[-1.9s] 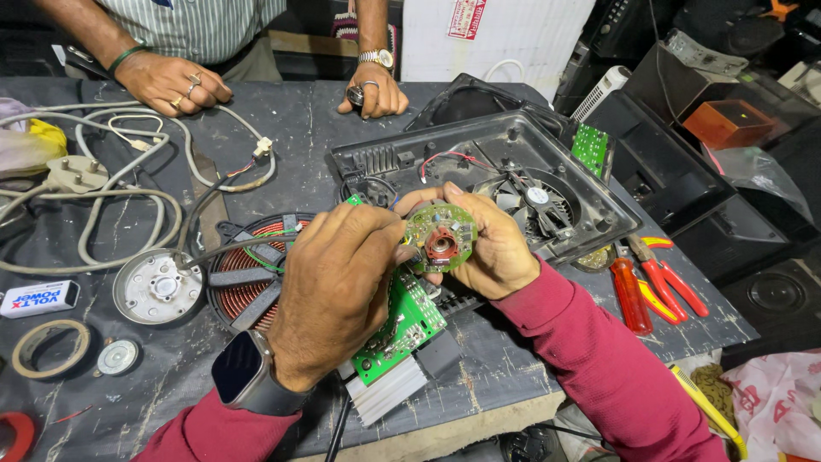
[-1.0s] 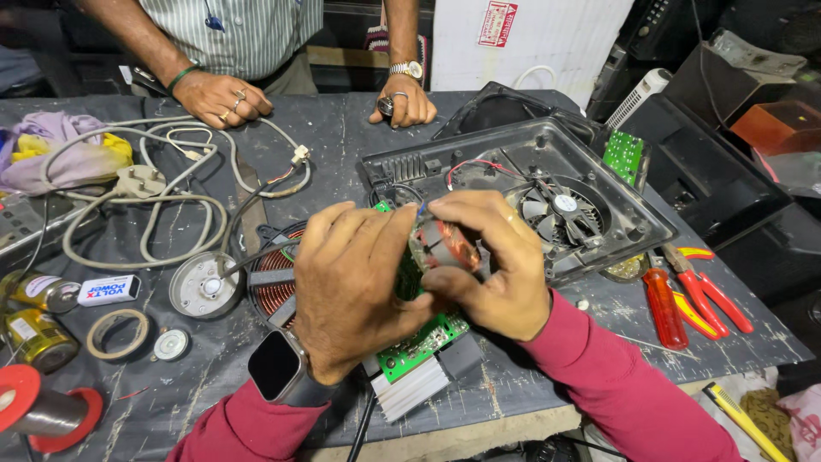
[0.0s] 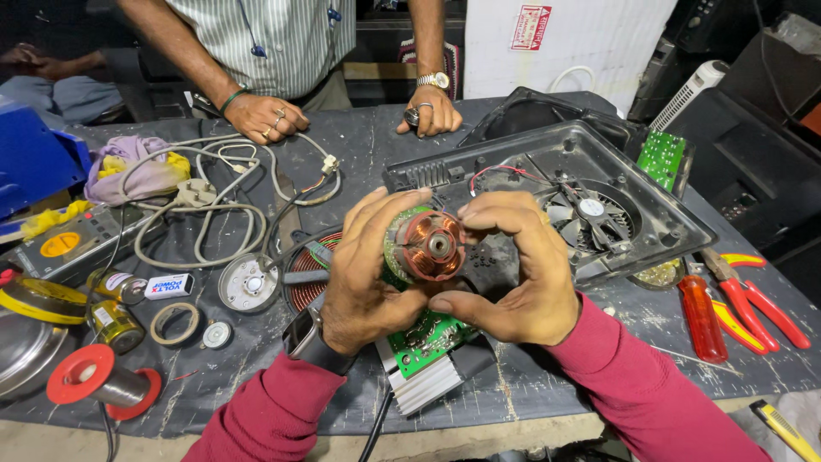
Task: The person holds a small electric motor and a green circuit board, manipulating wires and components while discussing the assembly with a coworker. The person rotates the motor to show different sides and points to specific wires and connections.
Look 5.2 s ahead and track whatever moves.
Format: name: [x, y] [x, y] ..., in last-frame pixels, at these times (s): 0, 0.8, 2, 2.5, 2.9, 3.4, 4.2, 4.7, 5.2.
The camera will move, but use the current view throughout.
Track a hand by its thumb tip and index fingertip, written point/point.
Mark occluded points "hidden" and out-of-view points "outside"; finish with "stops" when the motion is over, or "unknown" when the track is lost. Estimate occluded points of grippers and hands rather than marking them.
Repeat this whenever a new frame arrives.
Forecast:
small motor with round green circuit board: [427, 245] [430, 248] [436, 237] [443, 244] [450, 236] [469, 233] [481, 237] [478, 243] [476, 243]
left hand: [431, 282]/[416, 195] [413, 270]/[413, 201] [427, 272]/[412, 190] [454, 291]/[417, 201] [454, 283]/[421, 201] [438, 267]/[418, 224] [451, 276]/[440, 231] [452, 272]/[443, 238] [452, 269]/[445, 236]
right hand: [437, 299]/[472, 217] [438, 285]/[445, 221] [499, 271]/[509, 135] [457, 282]/[439, 207] [484, 206]/[439, 192] [504, 197]/[455, 200] [501, 193]/[457, 206] [506, 181]/[454, 220] [506, 176]/[450, 219]

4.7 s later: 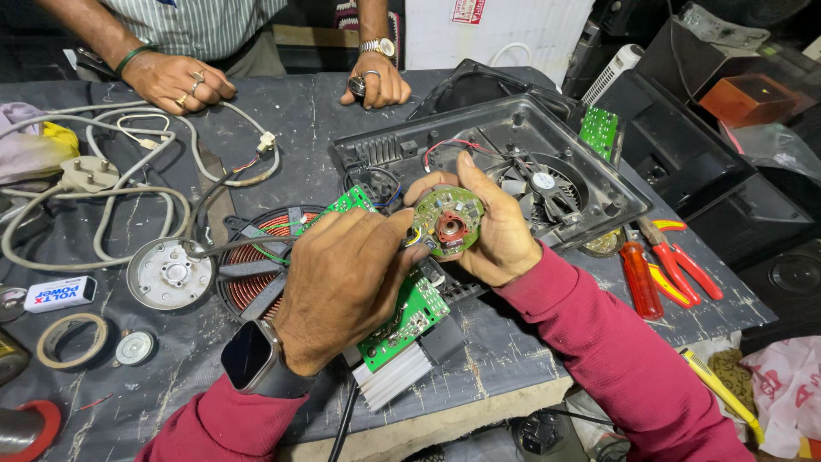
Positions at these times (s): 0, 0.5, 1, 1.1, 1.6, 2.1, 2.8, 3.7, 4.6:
small motor with round green circuit board: [446, 222] [445, 222] [443, 220] [443, 218] [446, 220] [448, 222] [449, 224] [449, 224] [432, 212]
left hand: [423, 255]/[413, 218] [422, 252]/[414, 216] [417, 251]/[405, 209] [416, 250]/[407, 207] [421, 257]/[409, 213] [424, 263]/[411, 214] [425, 263]/[414, 215] [425, 262]/[411, 214] [405, 239]/[390, 201]
right hand: [471, 154]/[418, 198] [471, 149]/[414, 197] [480, 148]/[410, 197] [479, 150]/[410, 197] [483, 152]/[413, 199] [480, 152]/[413, 205] [481, 152]/[415, 204] [490, 147]/[412, 208] [468, 171]/[408, 182]

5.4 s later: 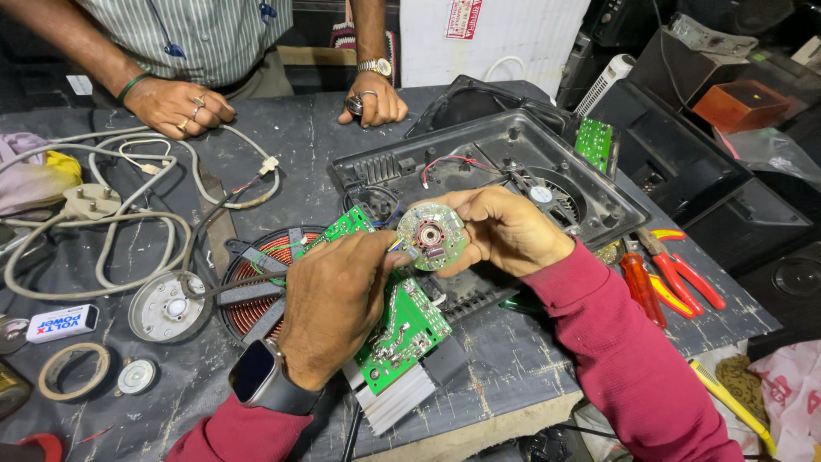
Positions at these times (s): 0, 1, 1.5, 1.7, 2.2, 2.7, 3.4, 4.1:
right hand: [465, 206]/[419, 212] [467, 232]/[417, 214] [468, 245]/[415, 216] [467, 245]/[414, 216] [465, 241]/[408, 223] [475, 228]/[426, 210] [468, 197]/[454, 205] [473, 220]/[447, 208]

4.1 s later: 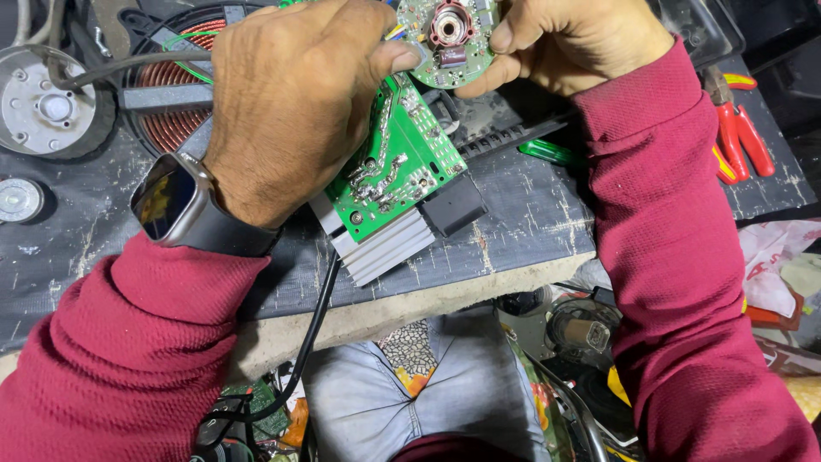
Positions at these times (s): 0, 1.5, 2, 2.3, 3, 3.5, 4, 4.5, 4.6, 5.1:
small motor with round green circuit board: [446, 38] [448, 47] [447, 44] [428, 37] [430, 28] [433, 28] [443, 35] [447, 40] stops
left hand: [396, 60]/[372, 43] [411, 78]/[388, 45] [407, 72]/[391, 31] [375, 15]/[381, 20] [377, 14]/[382, 3] [382, 18]/[387, 4] [399, 31]/outside [407, 49]/[398, 6] stops
right hand: [509, 37]/[476, 11] [506, 42]/[429, 15] outside/[421, 3] [478, 152]/outside [497, 79]/outside [482, 88]/outside [496, 18]/outside [485, 28]/outside [479, 29]/outside [478, 24]/outside

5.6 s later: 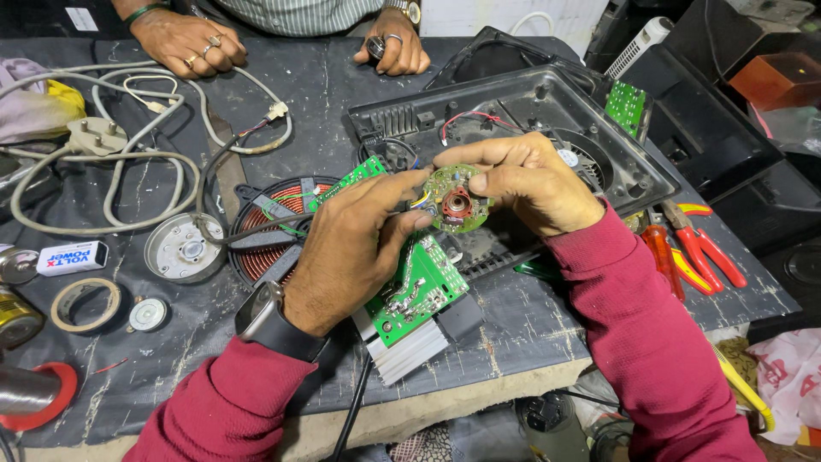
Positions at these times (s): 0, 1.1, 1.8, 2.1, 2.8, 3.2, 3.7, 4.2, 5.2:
small motor with round green circuit board: [455, 198] [457, 199] [468, 202] [481, 203] [457, 203] [459, 201] [473, 198] [468, 191] [463, 201]
left hand: [426, 219]/[423, 174] [419, 217]/[419, 191] [443, 218]/[438, 188] [438, 232]/[436, 210] [420, 226]/[414, 204] [426, 213]/[422, 196] [424, 213]/[438, 169] [413, 206]/[430, 171] [403, 205]/[424, 170]
right hand: [476, 182]/[443, 164] [475, 179]/[439, 170] [488, 176]/[458, 171] [507, 177]/[479, 173] [474, 173]/[446, 173] [475, 175]/[442, 177] [489, 172]/[445, 172] [491, 198]/[441, 171] [493, 177]/[441, 172]

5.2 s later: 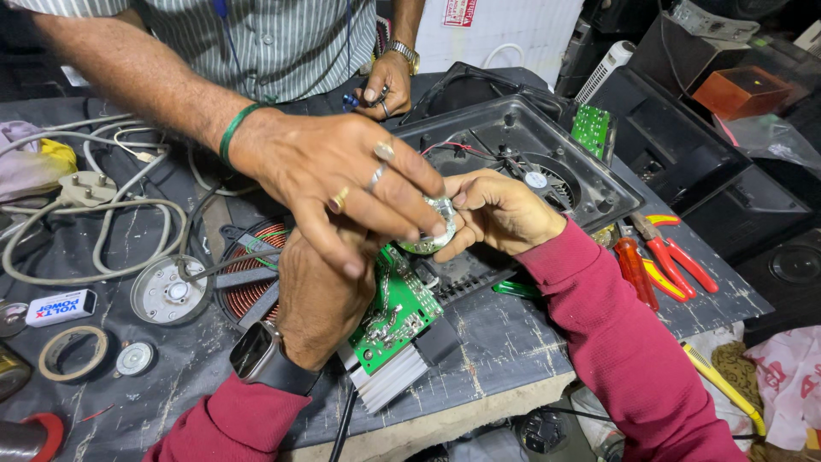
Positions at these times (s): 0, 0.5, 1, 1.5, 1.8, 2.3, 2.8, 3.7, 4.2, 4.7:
left hand: [375, 234]/[392, 201] [390, 234]/[377, 222] [390, 234]/[378, 222] [391, 236]/[379, 223] stops
right hand: [462, 203]/[414, 201] [461, 194]/[427, 197] [466, 233]/[419, 210] [462, 207]/[413, 204] [461, 207]/[412, 205] [464, 209]/[410, 203] [461, 207]/[408, 201] [440, 203]/[408, 207] stops

